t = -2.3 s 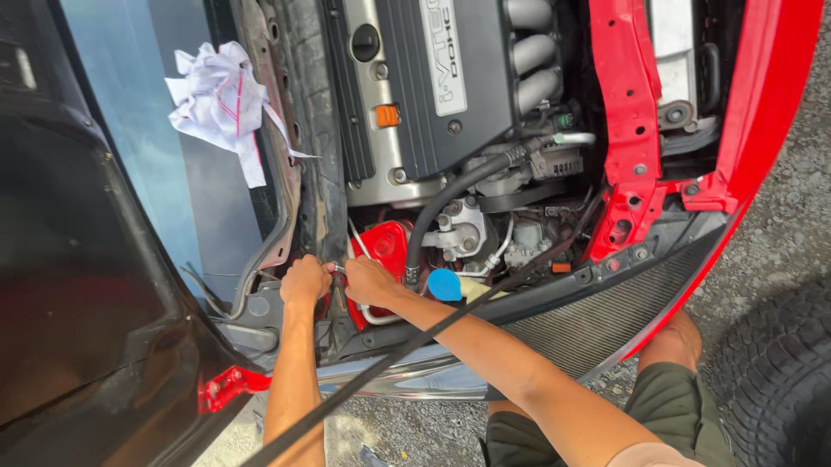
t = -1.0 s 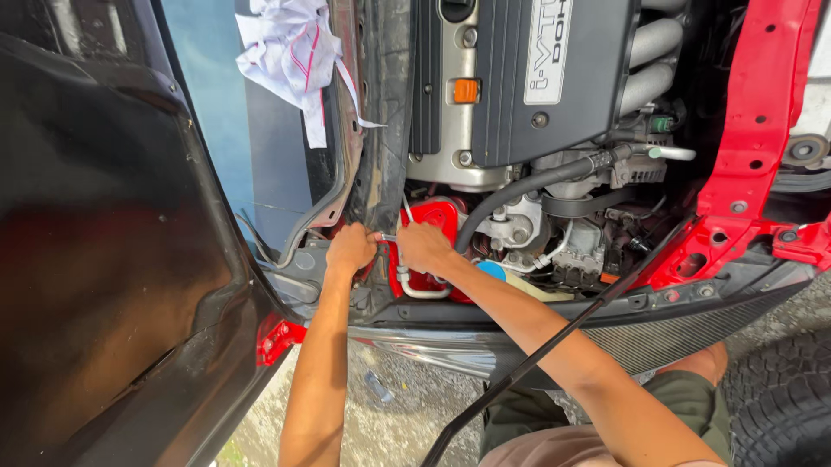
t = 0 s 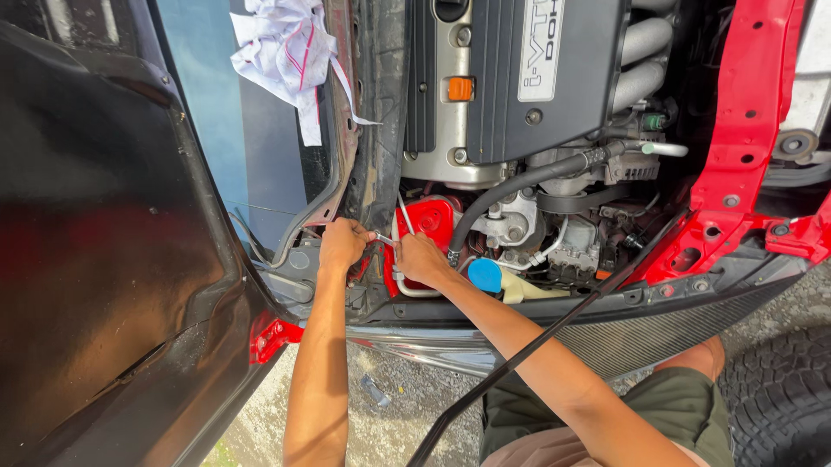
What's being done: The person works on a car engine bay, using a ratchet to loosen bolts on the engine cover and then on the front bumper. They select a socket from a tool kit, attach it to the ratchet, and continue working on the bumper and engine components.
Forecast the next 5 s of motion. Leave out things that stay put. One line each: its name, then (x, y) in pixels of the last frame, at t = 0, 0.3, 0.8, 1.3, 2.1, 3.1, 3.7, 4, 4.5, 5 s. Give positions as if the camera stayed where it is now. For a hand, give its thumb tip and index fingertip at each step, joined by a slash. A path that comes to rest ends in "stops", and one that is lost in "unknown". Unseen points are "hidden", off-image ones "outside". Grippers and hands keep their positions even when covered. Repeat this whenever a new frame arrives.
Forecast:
right hand: (383, 237)/(397, 254) (383, 239)/(397, 252) (381, 238)/(398, 250) (386, 240)/(400, 254) (403, 255)/(396, 231) (407, 259)/(396, 232) (402, 266)/(399, 249) (392, 261)/(387, 247) (387, 259)/(382, 243) (385, 259)/(380, 241)

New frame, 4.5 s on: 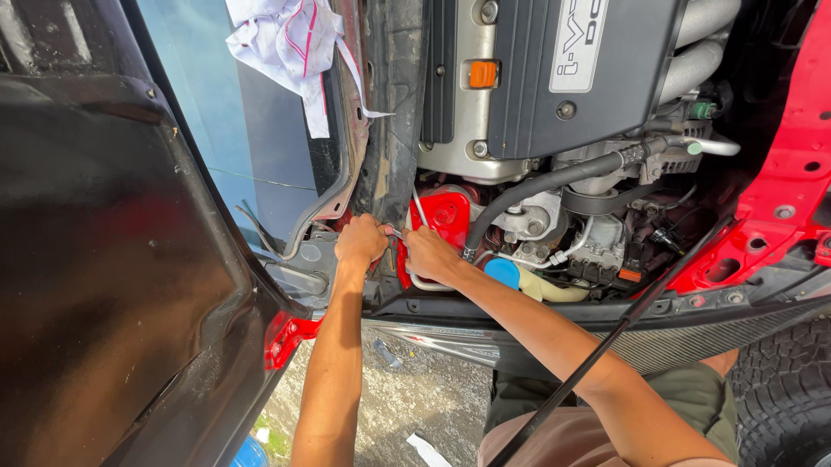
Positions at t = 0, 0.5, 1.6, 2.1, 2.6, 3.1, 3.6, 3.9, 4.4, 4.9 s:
silver ratchet wrench: (397, 233) (397, 233) (403, 234) (404, 236) (401, 227) (398, 220) (431, 225) (434, 226) (439, 223) (480, 270)
left hand: (391, 227)/(379, 229) (391, 227)/(381, 229) (391, 226)/(381, 228) (389, 226)/(382, 229) (392, 239)/(383, 240) (379, 210)/(379, 223) (381, 225)/(376, 225) (380, 230)/(381, 227) (382, 220)/(382, 218) (389, 224)/(387, 216)
right hand: (402, 255)/(396, 236) (400, 256)/(394, 235) (404, 235)/(404, 241) (414, 248)/(412, 251) (416, 249)/(415, 250) (399, 223)/(404, 233) (437, 231)/(435, 237) (438, 229)/(432, 234) (443, 224)/(434, 227) (483, 278)/(473, 270)

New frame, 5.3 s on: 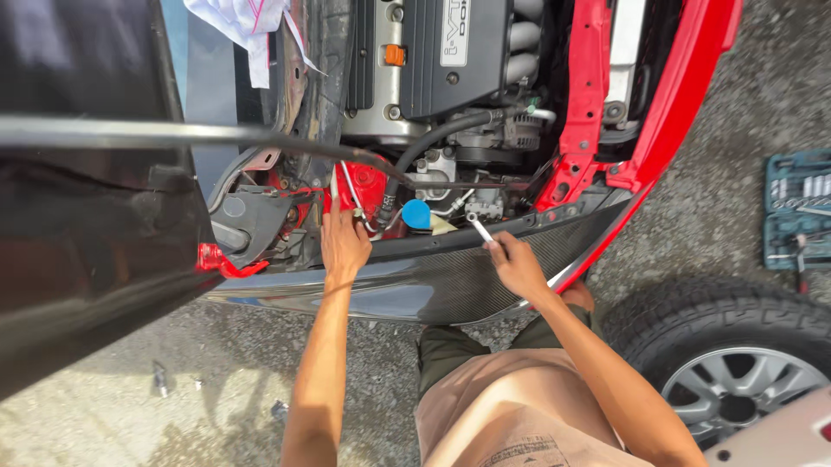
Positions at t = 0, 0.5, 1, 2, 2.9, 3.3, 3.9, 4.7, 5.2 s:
silver ratchet wrench: (483, 231) (603, 280) (656, 312) outside outside outside outside outside outside
left hand: (361, 219)/(351, 204) (364, 200)/(328, 181) (374, 186)/(340, 175) (600, 209)/(591, 214) outside outside outside outside outside
right hand: (484, 233)/(480, 239) (607, 285)/(601, 286) (656, 315)/(648, 312) outside outside outside outside outside outside

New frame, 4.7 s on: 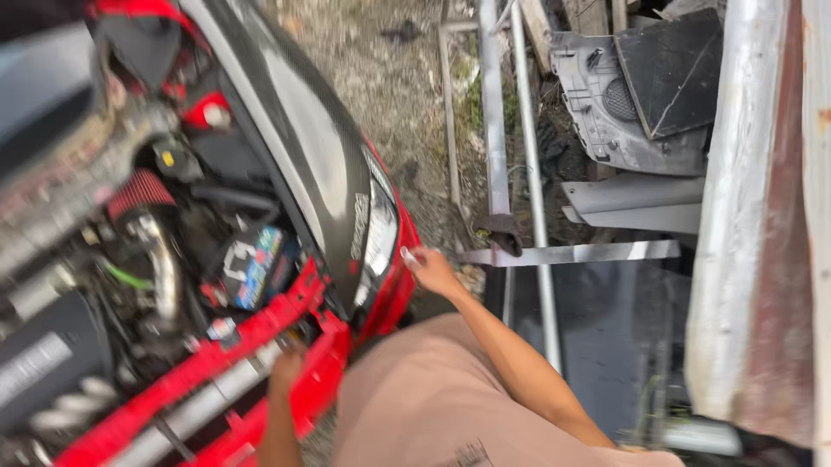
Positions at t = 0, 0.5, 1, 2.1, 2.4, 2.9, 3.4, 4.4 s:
silver ratchet wrench: (410, 258) (364, 193) (292, 220) (251, 253) (229, 231) (172, 177) hidden hidden
left hand: (312, 328)/(316, 337) (298, 286)/(304, 288) (272, 264)/(276, 262) (292, 318)/(294, 317) (262, 332)/(261, 335) (224, 335)/(233, 373) (210, 338)/(229, 376) (216, 338)/(234, 373)
right hand: (394, 253)/(394, 254) (351, 195)/(357, 204) (286, 226)/(295, 220) (252, 263)/(244, 258) (229, 240)/(221, 234) (178, 180)/(164, 178) (140, 132)/(127, 132) (148, 134)/(140, 131)

